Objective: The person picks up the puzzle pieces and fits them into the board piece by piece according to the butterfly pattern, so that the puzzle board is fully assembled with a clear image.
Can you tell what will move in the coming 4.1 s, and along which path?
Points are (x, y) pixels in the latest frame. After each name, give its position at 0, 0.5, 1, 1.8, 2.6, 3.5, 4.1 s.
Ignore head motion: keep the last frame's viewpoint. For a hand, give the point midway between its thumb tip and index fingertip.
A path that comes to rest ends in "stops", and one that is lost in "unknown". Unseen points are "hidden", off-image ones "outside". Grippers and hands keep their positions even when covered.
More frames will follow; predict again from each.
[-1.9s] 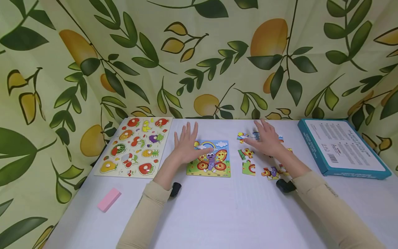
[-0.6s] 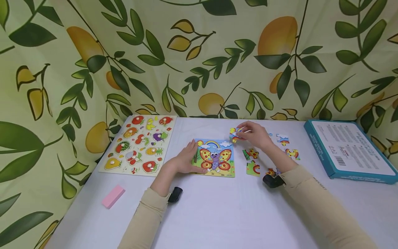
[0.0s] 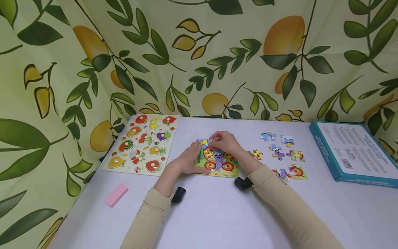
right hand: (212, 142) (209, 143) (209, 146) (209, 146) (210, 145) (220, 141) (271, 135)

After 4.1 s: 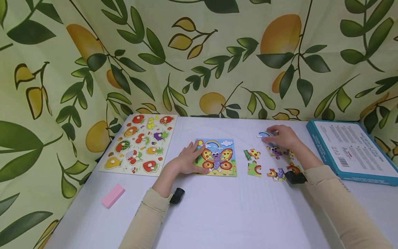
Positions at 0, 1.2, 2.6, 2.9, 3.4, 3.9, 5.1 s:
rainbow puzzle piece: (266, 135) (263, 133) (213, 146) stops
right hand: (269, 134) (266, 130) (219, 142) stops

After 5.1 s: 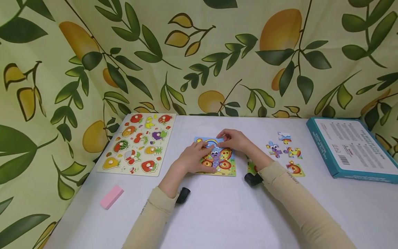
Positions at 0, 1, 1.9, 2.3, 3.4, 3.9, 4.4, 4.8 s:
cloud puzzle piece: (284, 136) (284, 136) (286, 136) (285, 133) (225, 143) stops
right hand: (220, 142) (253, 129) (290, 138) (291, 130) (232, 139) stops

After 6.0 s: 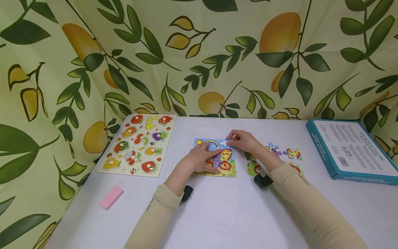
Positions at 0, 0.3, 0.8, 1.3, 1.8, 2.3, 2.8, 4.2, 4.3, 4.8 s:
green and yellow wing puzzle piece: (249, 156) (249, 156) (253, 152) (232, 147) (205, 154) (201, 153) stops
right hand: (230, 142) (242, 141) (257, 154) (238, 148) (212, 153) (210, 152) (207, 156) (264, 146) (272, 148) (278, 151)

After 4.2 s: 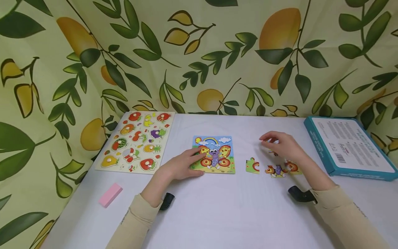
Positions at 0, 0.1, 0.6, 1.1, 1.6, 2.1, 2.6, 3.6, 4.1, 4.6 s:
purple butterfly face puzzle piece: (272, 147) (272, 147) (274, 146) (238, 146) (212, 150) stops
right hand: (263, 143) (271, 145) (276, 148) (247, 139) (219, 147) (217, 148) (216, 149) (215, 150) (215, 153) (230, 148)

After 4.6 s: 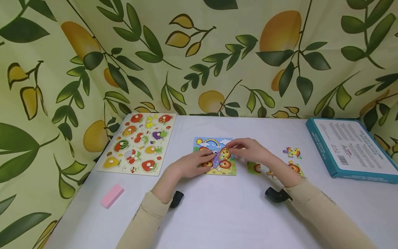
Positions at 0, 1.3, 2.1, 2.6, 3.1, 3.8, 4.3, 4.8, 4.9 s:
yellow wing puzzle piece: (293, 152) (276, 141) (225, 153) stops
left hand: (215, 163) (216, 164) (217, 164) (218, 164) (218, 164) (222, 165) (222, 167) (219, 164) (214, 163)
right hand: (231, 149) (278, 141) (229, 150) (230, 151) (230, 151) (230, 155) (232, 155) (258, 164) (260, 169)

